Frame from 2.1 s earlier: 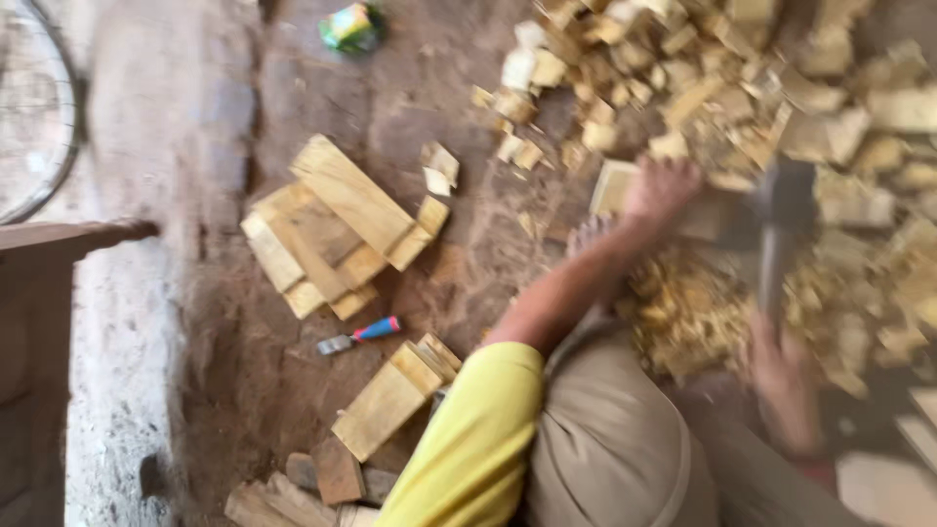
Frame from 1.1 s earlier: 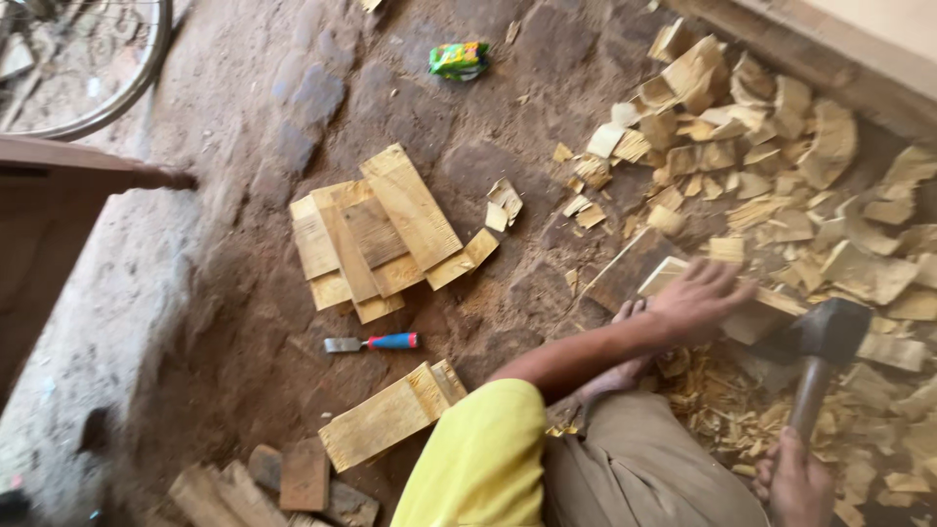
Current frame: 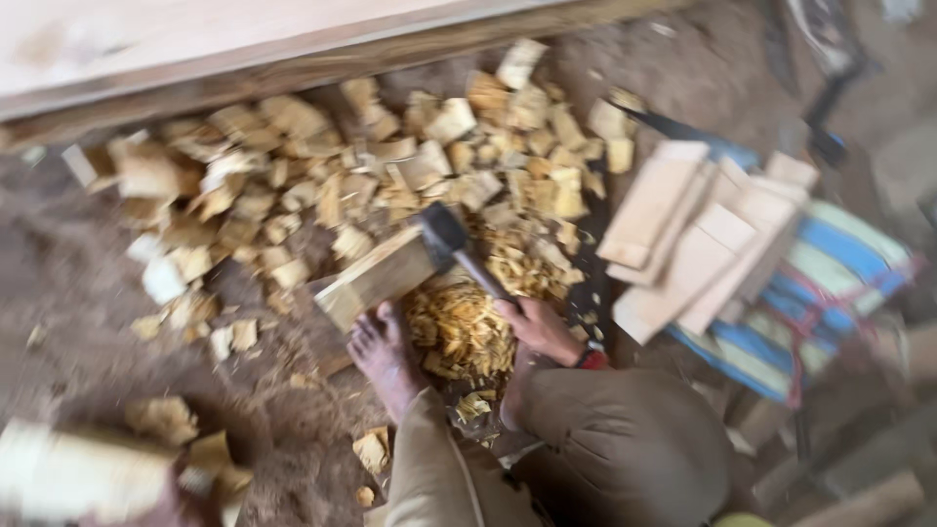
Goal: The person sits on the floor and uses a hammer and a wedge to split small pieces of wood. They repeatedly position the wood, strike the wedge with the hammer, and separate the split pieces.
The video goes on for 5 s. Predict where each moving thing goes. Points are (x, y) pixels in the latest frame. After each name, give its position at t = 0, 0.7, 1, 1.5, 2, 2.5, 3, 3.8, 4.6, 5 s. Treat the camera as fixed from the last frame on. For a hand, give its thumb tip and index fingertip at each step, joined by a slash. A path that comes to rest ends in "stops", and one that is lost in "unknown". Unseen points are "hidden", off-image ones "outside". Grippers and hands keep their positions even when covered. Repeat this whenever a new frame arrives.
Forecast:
adze with dark metal head and wooden handle: (461, 256) (498, 210) (491, 199) (488, 194) (492, 196) (490, 198) (475, 239) (468, 188) (542, 102) (473, 181)
short wooden board with notched ends: (378, 278) (378, 278) (378, 278) (378, 278) (378, 278) (378, 278) (386, 272) (400, 269) stops
long pale wooden planks with stepped ends: (85, 473) (248, 332) (245, 324) (234, 366) (226, 364) (217, 360) (193, 397) stops
left hand: (311, 372)/(274, 341) (320, 393)/(241, 401) (323, 378)/(237, 381) (289, 378)/(311, 377) (297, 390)/(291, 436) (291, 345)/(216, 357) (411, 271)/(375, 224) (391, 260)/(386, 237) (389, 287)/(382, 247) (384, 280)/(373, 239)
right hand: (498, 305)/(505, 320) (535, 255)/(544, 272) (527, 241)/(538, 258) (518, 233)/(525, 252) (517, 234)/(523, 251) (519, 233)/(529, 253) (520, 292)/(522, 305) (504, 257)/(506, 275) (568, 217)/(560, 230) (515, 252)/(514, 267)

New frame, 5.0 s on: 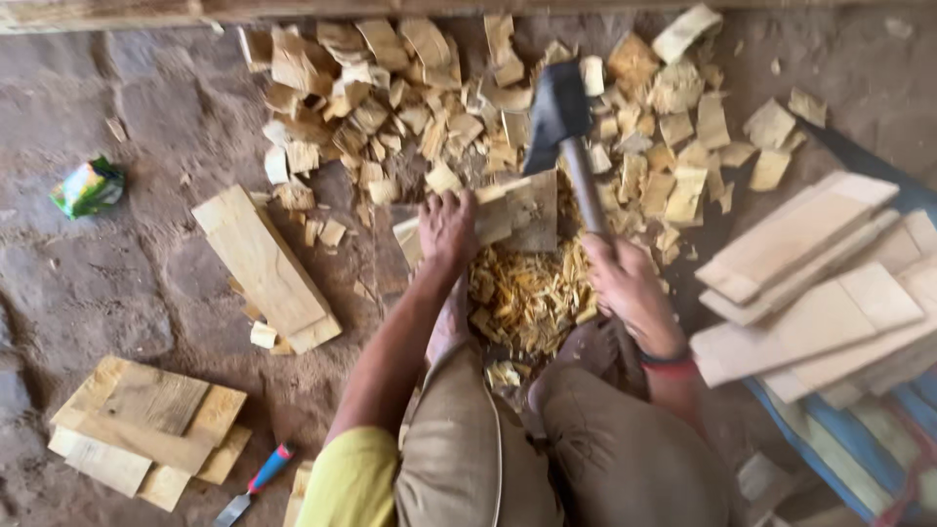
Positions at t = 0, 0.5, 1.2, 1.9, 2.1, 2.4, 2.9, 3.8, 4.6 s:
adze with dark metal head and wooden handle: (574, 154) (539, 202) (560, 211) (572, 189) (655, 144) (545, 213) (565, 173) (664, 166) (589, 118)
right hand: (592, 242)/(586, 258) (553, 268)/(561, 285) (570, 276)/(572, 300) (584, 266)/(583, 281) (636, 236)/(627, 255) (560, 273)/(563, 296) (579, 253)/(590, 286) (660, 234)/(652, 251) (599, 240)/(596, 253)

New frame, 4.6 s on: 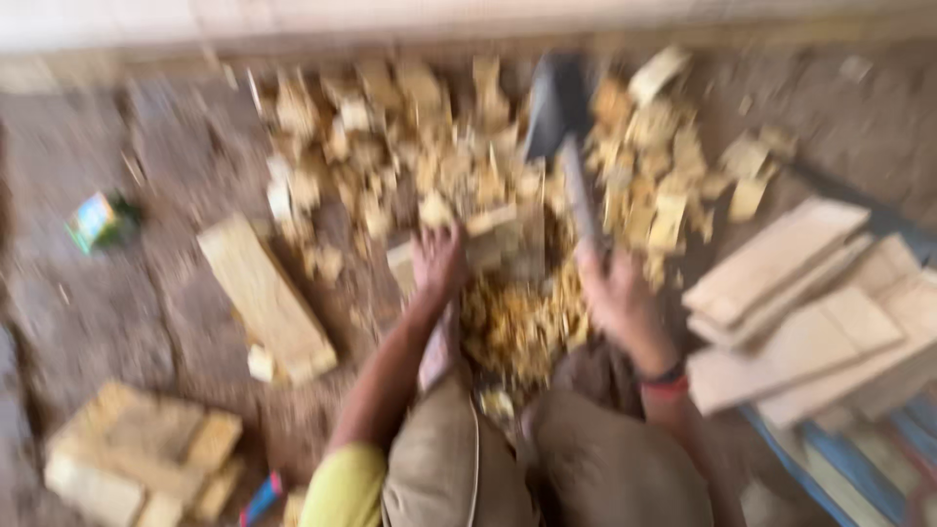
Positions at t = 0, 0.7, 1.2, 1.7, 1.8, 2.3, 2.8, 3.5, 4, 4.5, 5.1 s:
adze with dark metal head and wooden handle: (571, 154) (529, 227) (545, 225) (545, 243) (544, 242) (542, 248) (549, 251) (541, 215) (603, 160) (666, 131) (664, 148)
short wooden board with notched ends: (454, 247) (449, 232) (417, 196) (433, 224) (435, 226) (437, 242) (450, 238) (456, 253) stops
left hand: (463, 270)/(455, 219) (476, 249)/(494, 193) (409, 189)/(404, 131) (448, 265)/(422, 189) (448, 270)/(421, 194) (477, 264)/(464, 197) (471, 275)/(463, 199) (467, 260)/(470, 214) (458, 260)/(462, 218) (461, 262)/(463, 227) (459, 262)/(462, 232)
right hand: (585, 268)/(583, 280) (529, 258)/(539, 282) (553, 267)/(558, 294) (564, 300)/(560, 305) (562, 307)/(556, 300) (558, 309)/(558, 323) (567, 314)/(566, 328) (567, 283)/(567, 306) (605, 261)/(595, 278) (653, 236)/(644, 257) (650, 261)/(640, 281)

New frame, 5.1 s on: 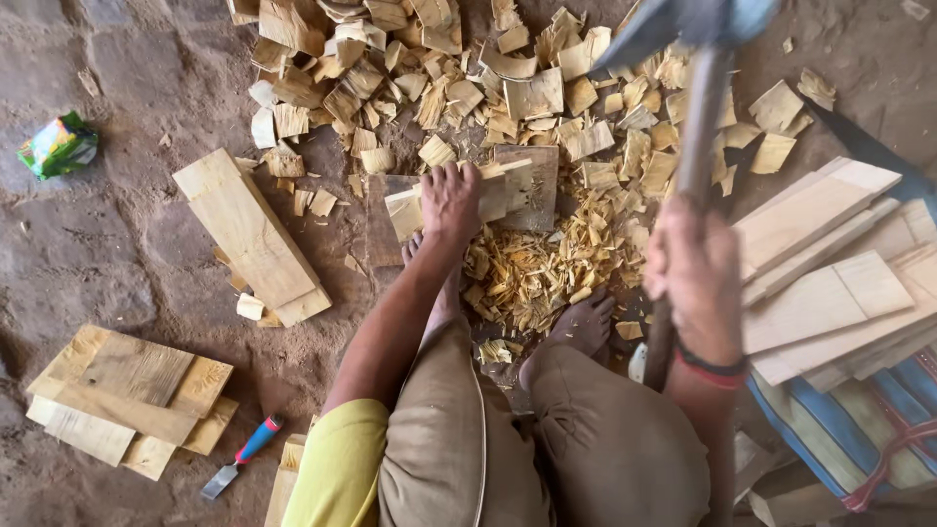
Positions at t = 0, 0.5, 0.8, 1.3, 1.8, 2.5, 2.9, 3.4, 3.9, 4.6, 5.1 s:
adze with dark metal head and wooden handle: (706, 88) (538, 207) (555, 200) (634, 108) (676, 88) (683, 104) (619, 122) (572, 157) (544, 168) (563, 147) (555, 151)
left hand: (460, 208)/(465, 176) (456, 206)/(466, 161) (459, 196)/(467, 161) (453, 200)/(460, 160) (456, 206)/(460, 162) (454, 203)/(459, 161) (451, 206)/(459, 158) (448, 201)/(464, 148) (448, 205)/(458, 168) (458, 199)/(458, 162) (448, 193)/(454, 155)
right hand: (674, 215)/(660, 237) (559, 277)/(554, 289) (567, 270)/(562, 285) (625, 225)/(613, 246) (654, 199)/(637, 216) (650, 209)/(632, 231) (617, 225)/(604, 238) (570, 241)/(560, 257) (552, 236)/(548, 259) (566, 229)/(566, 253) (564, 228)/(567, 257)

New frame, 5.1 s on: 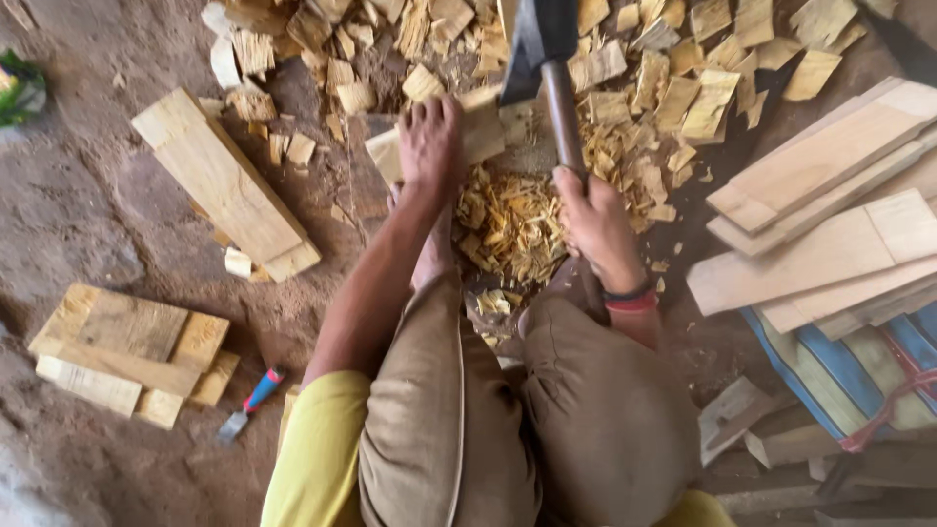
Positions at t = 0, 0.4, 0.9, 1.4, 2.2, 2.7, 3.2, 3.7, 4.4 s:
adze with dark metal head and wooden handle: (556, 81) (758, 48) (666, 73) (582, 86) (687, 82) (591, 79) (547, 105) (623, 85) (535, 106)
left hand: (442, 133)/(447, 88) (443, 139)/(449, 102) (447, 143)/(450, 108) (445, 131)/(452, 92) (443, 143)/(448, 112) (443, 149)/(447, 112) (440, 149)/(445, 105) stops
right hand: (566, 171)/(569, 203) (710, 115)/(687, 152) (655, 151)/(643, 171) (581, 177)/(580, 205) (670, 149)/(652, 170) (597, 177)/(593, 200) (553, 187)/(553, 207) (612, 146)/(607, 175) (554, 185)/(557, 216)

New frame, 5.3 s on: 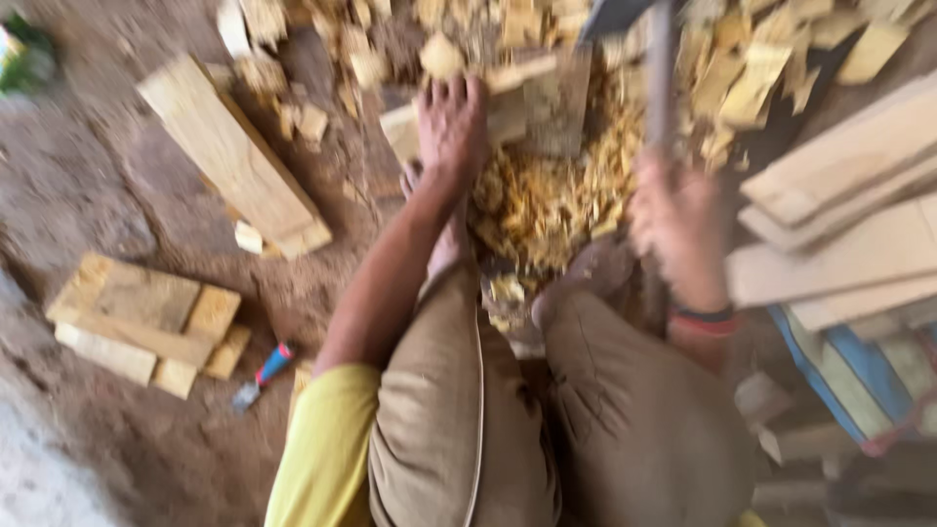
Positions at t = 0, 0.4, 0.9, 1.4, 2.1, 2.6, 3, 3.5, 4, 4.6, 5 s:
adze with dark metal head and wooden handle: (660, 59) (557, 117) (719, 50) (714, 52) (782, 33) (648, 44) (593, 73) (777, 53) (567, 122) (576, 60) (727, 53)
right hand: (643, 162)/(633, 179) (562, 195)/(569, 221) (682, 134)/(671, 159) (694, 121)/(676, 147) (738, 98)/(714, 130) (641, 149)/(632, 161) (598, 165)/(596, 181) (728, 120)/(704, 155) (581, 210)/(577, 223) (585, 166)/(582, 192) (696, 135)/(675, 165)

